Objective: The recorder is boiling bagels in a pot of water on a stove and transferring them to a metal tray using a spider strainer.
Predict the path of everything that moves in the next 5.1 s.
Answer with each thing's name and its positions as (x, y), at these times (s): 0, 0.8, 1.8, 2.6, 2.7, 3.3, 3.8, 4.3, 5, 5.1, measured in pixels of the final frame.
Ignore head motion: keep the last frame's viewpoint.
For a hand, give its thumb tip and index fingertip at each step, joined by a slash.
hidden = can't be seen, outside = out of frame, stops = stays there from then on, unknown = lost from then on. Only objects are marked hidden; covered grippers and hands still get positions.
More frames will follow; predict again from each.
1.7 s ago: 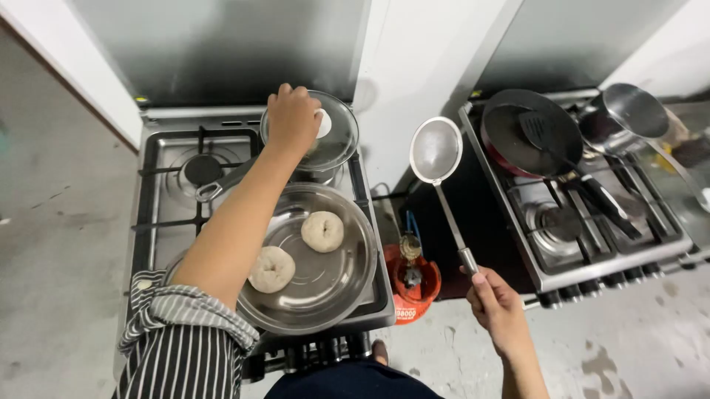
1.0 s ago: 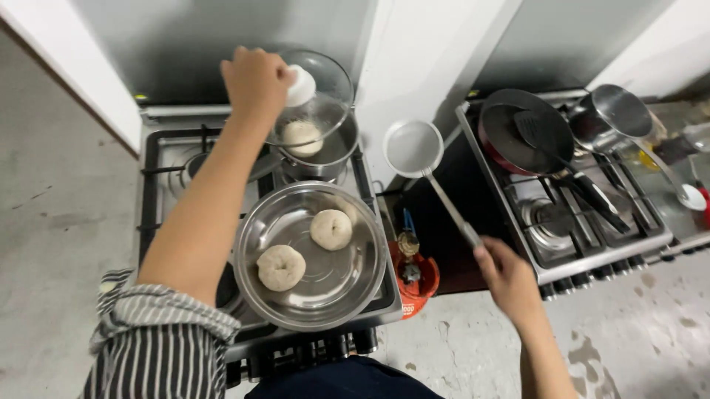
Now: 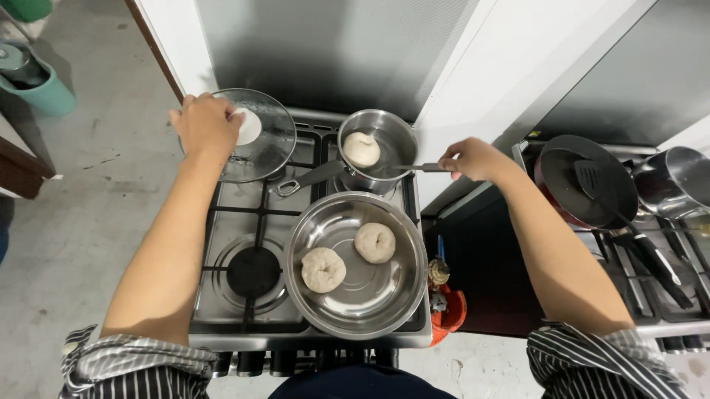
glass pot lid with white knob: (242, 134) (251, 137) (259, 151) (271, 155) (272, 156) (274, 157) (272, 158) (270, 161) stops
long-handled mesh spider strainer: (410, 167) (418, 149) (435, 156) (416, 158) (414, 158) (414, 148) (420, 134) (411, 127) stops
bagel with a brown spot: (361, 149) (368, 152) (367, 164) (374, 156) (374, 153) (384, 142) (375, 137) (375, 137) (365, 137) (364, 138)
left hand: (240, 118)/(232, 117) (249, 120)/(241, 121) (258, 136)/(251, 135) (268, 149)/(262, 149) (268, 149)/(262, 149) (272, 151)/(266, 149) (272, 152)/(264, 152) (275, 155)/(267, 153) (265, 140)/(259, 143) (263, 142)/(257, 144)
right hand: (443, 164)/(443, 166) (456, 183)/(452, 169) (481, 201)/(483, 184) (456, 193)/(456, 181) (451, 192)/(452, 180) (446, 185)/(446, 171) (452, 174)/(453, 160) (447, 164)/(449, 148) stops

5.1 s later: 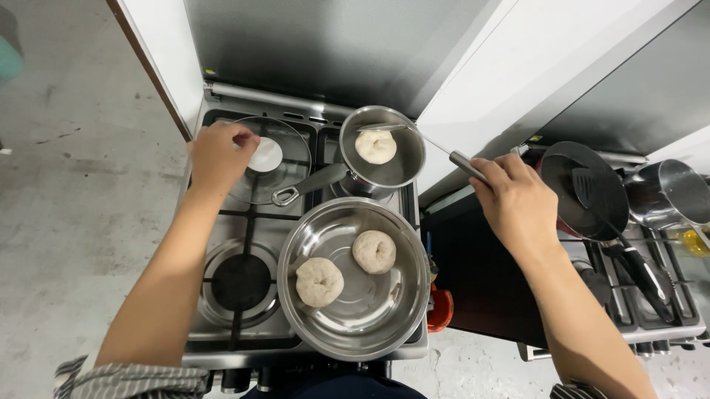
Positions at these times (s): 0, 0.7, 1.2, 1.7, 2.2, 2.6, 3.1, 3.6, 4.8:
long-handled mesh spider strainer: (428, 140) (433, 147) (442, 155) (449, 159) (454, 159) (447, 160) (448, 137) (439, 155) (422, 177)
bagel with a brown spot: (375, 145) (375, 158) (380, 170) (384, 172) (386, 173) (384, 170) (365, 152) (373, 149) (372, 162)
left hand: (257, 139)/(250, 141) (250, 193)/(244, 185) (241, 215)/(234, 206) (236, 225)/(232, 215) (234, 230)/(229, 217) (234, 234)/(229, 222) (231, 239)/(226, 227) (228, 251)/(221, 240) (221, 257)/(217, 246)
right hand: (472, 181)/(474, 164) (483, 190)/(482, 173) (496, 198)/(495, 180) (506, 198)/(503, 182) (521, 194)/(518, 179) (513, 186)/(504, 171) (515, 174)/(510, 155) (492, 177)/(494, 170) (479, 194)/(477, 186)

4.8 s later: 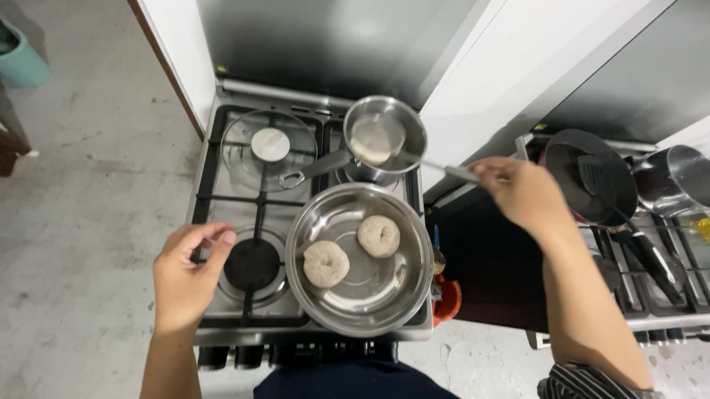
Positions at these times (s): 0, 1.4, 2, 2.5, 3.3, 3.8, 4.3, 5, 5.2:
long-handled mesh spider strainer: (422, 161) (418, 158) (428, 147) (445, 130) (440, 135) (433, 134) (437, 134) (420, 160) (414, 164)
left hand: (231, 236)/(226, 226) (217, 249)/(214, 237) (222, 244)/(218, 235) (223, 245)/(219, 234) (229, 246)/(225, 237) (229, 251)/(224, 241) stops
right hand: (476, 175)/(475, 169) (466, 156)/(472, 151) (477, 161)/(479, 155) (491, 172)/(498, 161) (481, 174)/(486, 160) (470, 170)/(472, 157) (474, 173)/(477, 160) (470, 163)/(471, 157) (466, 158)/(468, 164)

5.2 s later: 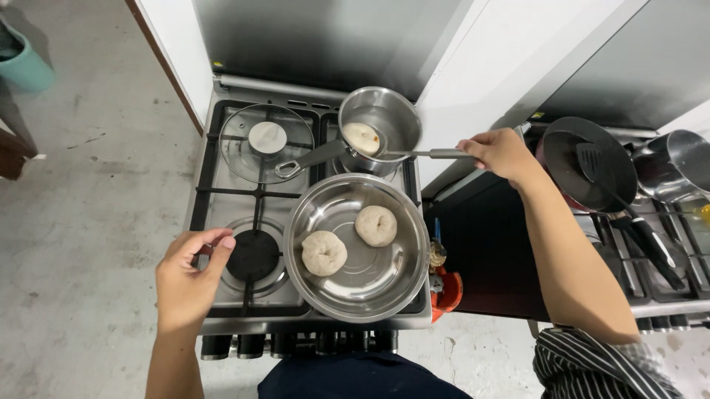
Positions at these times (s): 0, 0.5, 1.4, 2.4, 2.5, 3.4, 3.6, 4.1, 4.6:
long-handled mesh spider strainer: (412, 153) (423, 146) (452, 119) (470, 273) (474, 279) (503, 174) (465, 132) (418, 141) (413, 147)
bagel with a brown spot: (361, 137) (374, 125) (377, 138) (377, 138) (377, 138) (377, 138) (377, 138) (365, 134) (372, 121)
left hand: (231, 240)/(227, 231) (230, 239)/(226, 230) (231, 233)/(228, 225) (335, 261)/(329, 233) (344, 270)/(341, 231) (359, 286)/(356, 235) (365, 287)/(360, 251) (337, 308)/(323, 278) (345, 318)/(327, 291)
right hand: (463, 145)/(465, 152) (480, 146)/(476, 150) (496, 158)/(499, 150) (555, 293)/(549, 284) (555, 300)/(550, 289) (569, 219)/(572, 213) (507, 165)/(510, 160) (453, 128)/(458, 127) (461, 144)/(457, 156)

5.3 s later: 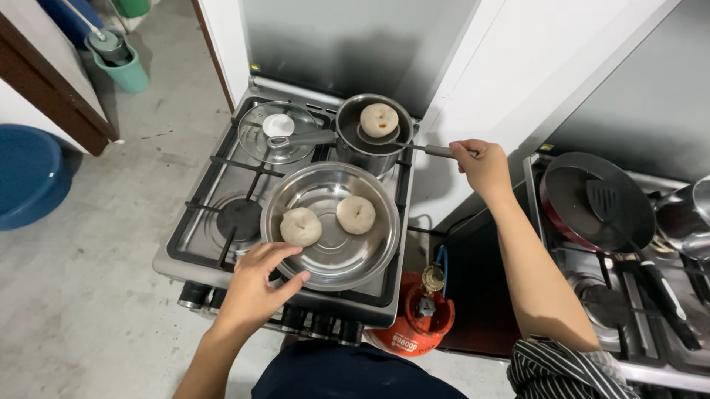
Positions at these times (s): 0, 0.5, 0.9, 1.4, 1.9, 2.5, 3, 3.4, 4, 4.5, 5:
long-handled mesh spider strainer: (414, 146) (400, 131) (398, 125) (396, 138) (393, 150) (406, 143) (425, 120) (424, 109) (394, 148) (369, 144) (402, 166)
bagel with a brown spot: (378, 120) (356, 132) (338, 132) (350, 132) (351, 129) (370, 106) (384, 70) (381, 54) (368, 116) (346, 124) (378, 117)
left hand: (308, 276)/(300, 250) (293, 269)/(289, 242) (247, 244)/(244, 217) (211, 219)/(212, 195) (210, 208)/(209, 188) (218, 210)/(219, 188) (202, 204)/(203, 184) (185, 198)/(192, 180) (178, 196)/(186, 178) stops
right hand: (452, 145)/(451, 152) (419, 146)/(425, 147) (423, 157)/(429, 152) (427, 135)/(432, 131) (442, 150)/(439, 154) (457, 164)/(451, 165) (486, 146)/(478, 148) (486, 135)/(479, 137) (438, 162)/(435, 165) (406, 153)/(411, 156) (448, 201)/(447, 203)

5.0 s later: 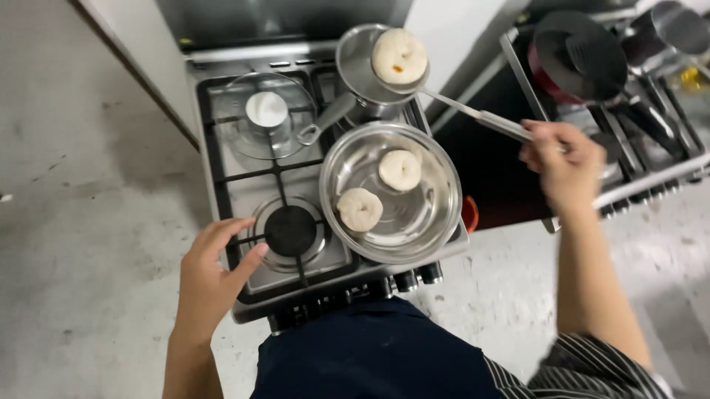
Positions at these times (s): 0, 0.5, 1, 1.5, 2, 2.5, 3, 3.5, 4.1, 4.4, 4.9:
long-handled mesh spider strainer: (461, 107) (488, 238) (506, 233) (607, 291) outside outside outside outside outside outside outside
bagel with a brown spot: (399, 57) (418, 223) (411, 222) (411, 222) hidden hidden hidden hidden hidden hidden hidden
left hand: (265, 248)/(252, 224) (348, 240)/(342, 214) (387, 213)/(387, 192) (379, 212)/(382, 196) outside outside outside outside outside outside outside
right hand: (537, 129)/(527, 129) (573, 241)/(563, 235) (561, 200)/(564, 203) outside/(672, 385) outside outside outside outside outside outside outside

